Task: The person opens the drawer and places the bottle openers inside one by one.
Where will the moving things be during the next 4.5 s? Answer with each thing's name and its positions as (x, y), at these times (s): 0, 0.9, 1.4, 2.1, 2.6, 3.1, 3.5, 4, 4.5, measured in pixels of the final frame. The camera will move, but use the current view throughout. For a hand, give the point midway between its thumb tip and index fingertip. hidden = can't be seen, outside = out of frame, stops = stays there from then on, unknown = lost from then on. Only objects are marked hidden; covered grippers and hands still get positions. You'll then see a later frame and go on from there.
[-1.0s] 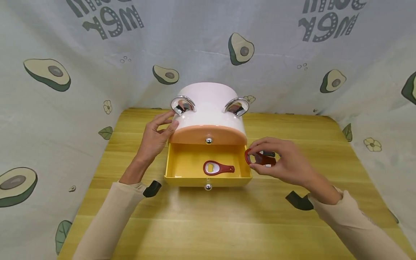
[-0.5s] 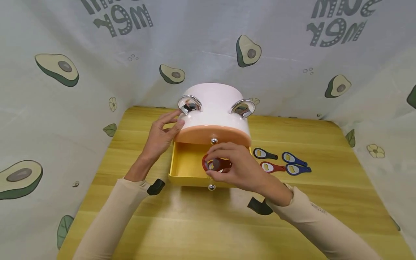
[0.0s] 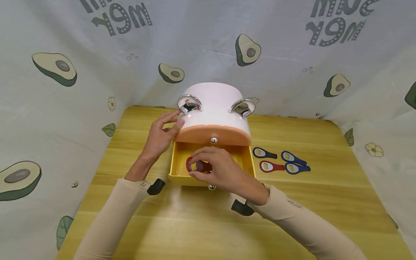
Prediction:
red bottle opener: (198, 165) (193, 173) stops
red bottle opener: (271, 167) (271, 167) (271, 167) (271, 165) (269, 168) (269, 169) (268, 162) (264, 155) (234, 157)
right hand: (197, 171) (257, 159) (276, 163) (276, 170) (274, 172) (273, 172) (274, 166) (268, 161) (240, 165)

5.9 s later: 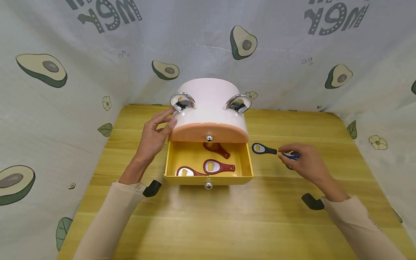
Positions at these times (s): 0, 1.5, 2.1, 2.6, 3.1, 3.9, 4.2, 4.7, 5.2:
blue bottle opener: hidden (289, 164) (281, 153) (262, 151) (212, 161) (196, 155) stops
right hand: (288, 156) (294, 167) (286, 157) (266, 158) (215, 168) (215, 176) (215, 193) (215, 189) (214, 183)

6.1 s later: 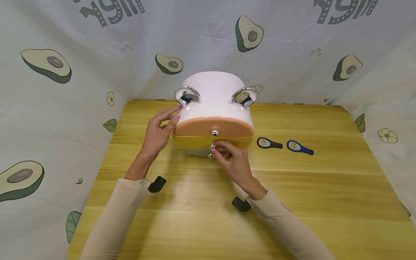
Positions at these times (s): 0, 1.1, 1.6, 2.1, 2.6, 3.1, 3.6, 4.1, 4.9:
pale green drawer: (203, 153) (205, 153) (211, 154) (212, 161) (212, 168) stops
left hand: (186, 111) (187, 124) stops
right hand: (219, 149) (216, 159) (216, 163) (217, 177) (216, 194) (222, 196) (254, 181) (274, 150) (271, 150)

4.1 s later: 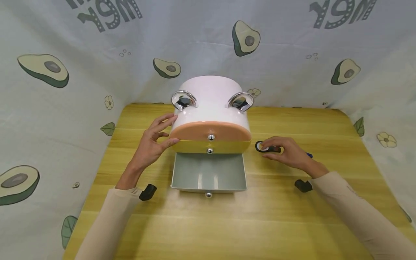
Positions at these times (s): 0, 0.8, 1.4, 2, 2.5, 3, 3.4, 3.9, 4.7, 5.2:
black bottle opener: (266, 147) (266, 150) (266, 154) (239, 167) (223, 172) (202, 176) stops
blue bottle opener: (309, 155) (309, 155) (309, 155) (309, 155) (309, 155) (309, 155) (309, 155) (309, 155) (299, 152) (297, 155)
right hand: (272, 154) (270, 154) (271, 159) (244, 173) (229, 179) (236, 175) (266, 165) (292, 152) (302, 154) (300, 157)

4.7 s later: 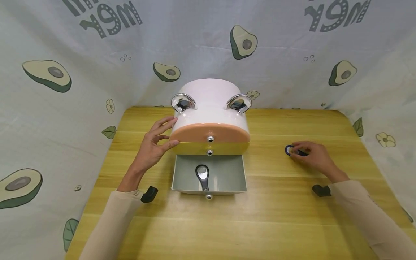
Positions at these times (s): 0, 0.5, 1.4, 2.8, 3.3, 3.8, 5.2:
blue bottle opener: (296, 152) (295, 155) (271, 156) (208, 175) (208, 175) (208, 175) hidden
pale green drawer: (209, 175) (209, 175) (209, 175) (209, 175) (209, 175) (209, 173) (210, 160)
right hand: (301, 155) (299, 158) (278, 162) (232, 175) (225, 194) (216, 205) (214, 172)

